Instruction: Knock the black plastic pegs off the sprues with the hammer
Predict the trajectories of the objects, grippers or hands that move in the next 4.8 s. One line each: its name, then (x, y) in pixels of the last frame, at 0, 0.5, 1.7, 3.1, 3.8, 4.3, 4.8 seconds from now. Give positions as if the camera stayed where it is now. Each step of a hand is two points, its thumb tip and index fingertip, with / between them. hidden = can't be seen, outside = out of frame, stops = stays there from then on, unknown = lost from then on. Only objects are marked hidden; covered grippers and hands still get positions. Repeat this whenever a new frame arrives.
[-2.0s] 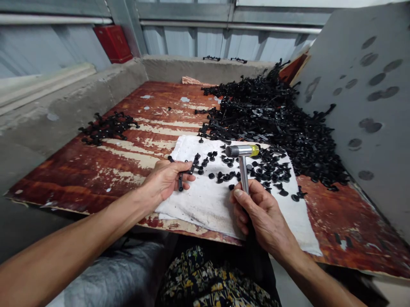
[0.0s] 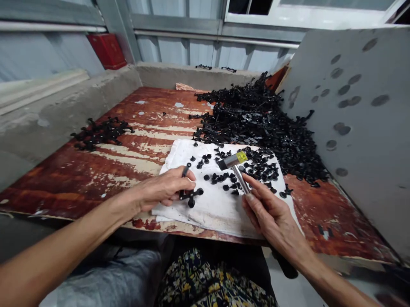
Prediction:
small hammer with yellow and black head: (243, 182) (247, 182) (248, 181) (229, 172) (223, 171) (228, 181) (240, 188)
black plastic cross-shaped sprue: (186, 191) (197, 197) (198, 192) (196, 195) (195, 190) (213, 212) (212, 216)
left hand: (194, 185)/(193, 179) (211, 185)/(196, 188) (208, 178)/(195, 187) (205, 180)/(194, 187) (203, 178)/(192, 186) unknown
right hand: (248, 191)/(241, 174) (251, 191)/(243, 174) (252, 191)/(244, 173) (249, 195)/(230, 170) (245, 197)/(224, 170) (226, 199)/(229, 205) (236, 200)/(237, 209)

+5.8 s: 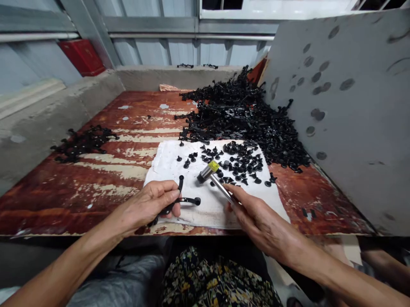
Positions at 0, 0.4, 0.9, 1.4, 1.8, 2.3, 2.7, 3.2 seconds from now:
small hammer with yellow and black head: (224, 191) (239, 189) (239, 188) (239, 188) (240, 188) (232, 188) (227, 178) (223, 181)
black plastic cross-shaped sprue: (178, 200) (190, 200) stops
left hand: (192, 192)/(177, 206) (201, 191)/(185, 207) (207, 192)/(191, 201) (208, 192)/(192, 201) (208, 193)/(193, 200) (206, 193)/(187, 198) (203, 194)/(186, 200) (202, 193)/(186, 203)
right hand: (233, 208)/(219, 191) (240, 196)/(235, 187) (240, 195)/(235, 187) (241, 195)/(235, 187) (242, 196)/(235, 188) (244, 204)/(229, 178) (246, 207)/(227, 174) (246, 210)/(226, 177)

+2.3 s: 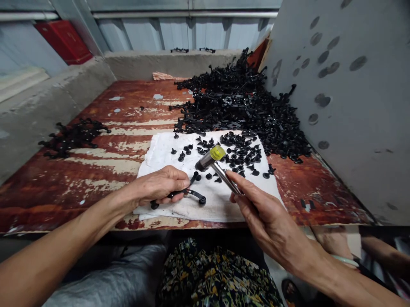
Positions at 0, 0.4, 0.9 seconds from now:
small hammer with yellow and black head: (227, 181) (221, 171) (218, 174)

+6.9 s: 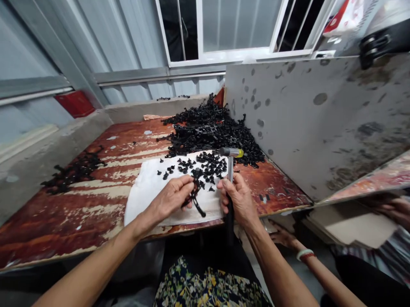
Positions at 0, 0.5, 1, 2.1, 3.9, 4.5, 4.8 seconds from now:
small hammer with yellow and black head: (231, 173) (229, 174) (229, 175) (228, 174) (224, 171) (222, 173) (217, 172)
black plastic cross-shaped sprue: (193, 193) (205, 202) (192, 208) (158, 196) hidden (160, 195) (158, 194)
left hand: (199, 182)/(193, 189) (213, 199)/(207, 207) (200, 194)/(193, 204) (171, 183)/(162, 193) unknown
right hand: (222, 178)/(226, 182) (217, 184)/(224, 184) (217, 185)/(225, 185) (217, 182)/(224, 184) (219, 182)/(221, 180) (214, 181)/(218, 182) (215, 181)/(212, 184)

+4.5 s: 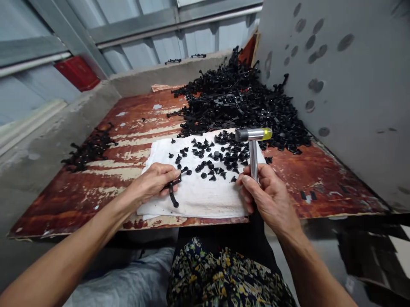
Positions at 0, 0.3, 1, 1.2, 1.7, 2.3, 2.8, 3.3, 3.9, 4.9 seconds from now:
small hammer with yellow and black head: (254, 162) (247, 161) (203, 162) (194, 167) (195, 168) (196, 172) (219, 159) (235, 162) (237, 166) (220, 168)
black plastic cross-shaped sprue: (171, 184) (169, 183) (171, 183) (170, 183) (172, 184) (187, 201) (184, 184) (179, 175) stops
left hand: (187, 172)/(175, 181) (183, 172)/(175, 180) (181, 171)/(175, 180) (180, 172)/(175, 180) (181, 173)/(175, 182) (203, 199)/(189, 210) (200, 183)/(195, 181) (192, 172)/(186, 176) (191, 172)/(186, 174) (192, 172)/(184, 169)
right hand: (242, 174)/(246, 173) (243, 174)/(236, 175) (227, 187)/(197, 159) (226, 189)/(194, 163) (225, 191)/(196, 164) (199, 182)/(204, 185) (211, 168)/(217, 171) (226, 173)/(231, 177) (229, 176)/(232, 179) (239, 190)/(216, 164)

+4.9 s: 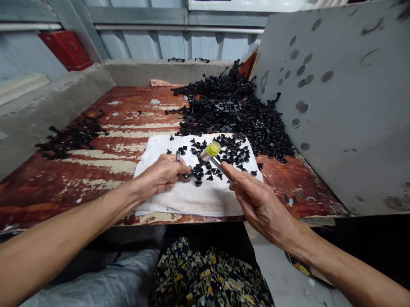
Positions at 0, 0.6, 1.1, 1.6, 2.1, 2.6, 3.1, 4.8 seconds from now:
small hammer with yellow and black head: (222, 167) (227, 164) (223, 168) (236, 171) (235, 171) (235, 171) (227, 174) (213, 161)
black plastic cross-shaped sprue: (181, 171) (181, 171) (181, 172) (187, 181) (187, 178) (186, 177) (184, 178) (183, 178)
left hand: (191, 170)/(184, 166) (192, 170)/(184, 166) (194, 170)/(186, 173) (191, 176)/(183, 182) (189, 172)/(183, 177) (188, 173)/(184, 177) (188, 174)/(180, 175) (185, 175)/(179, 177)
right hand: (237, 190)/(219, 164) (242, 192)/(224, 163) (239, 196)/(217, 169) (241, 183)/(233, 164) (240, 182)/(233, 165) (240, 184)/(233, 166) (236, 187)/(224, 168) (229, 179)/(211, 159)

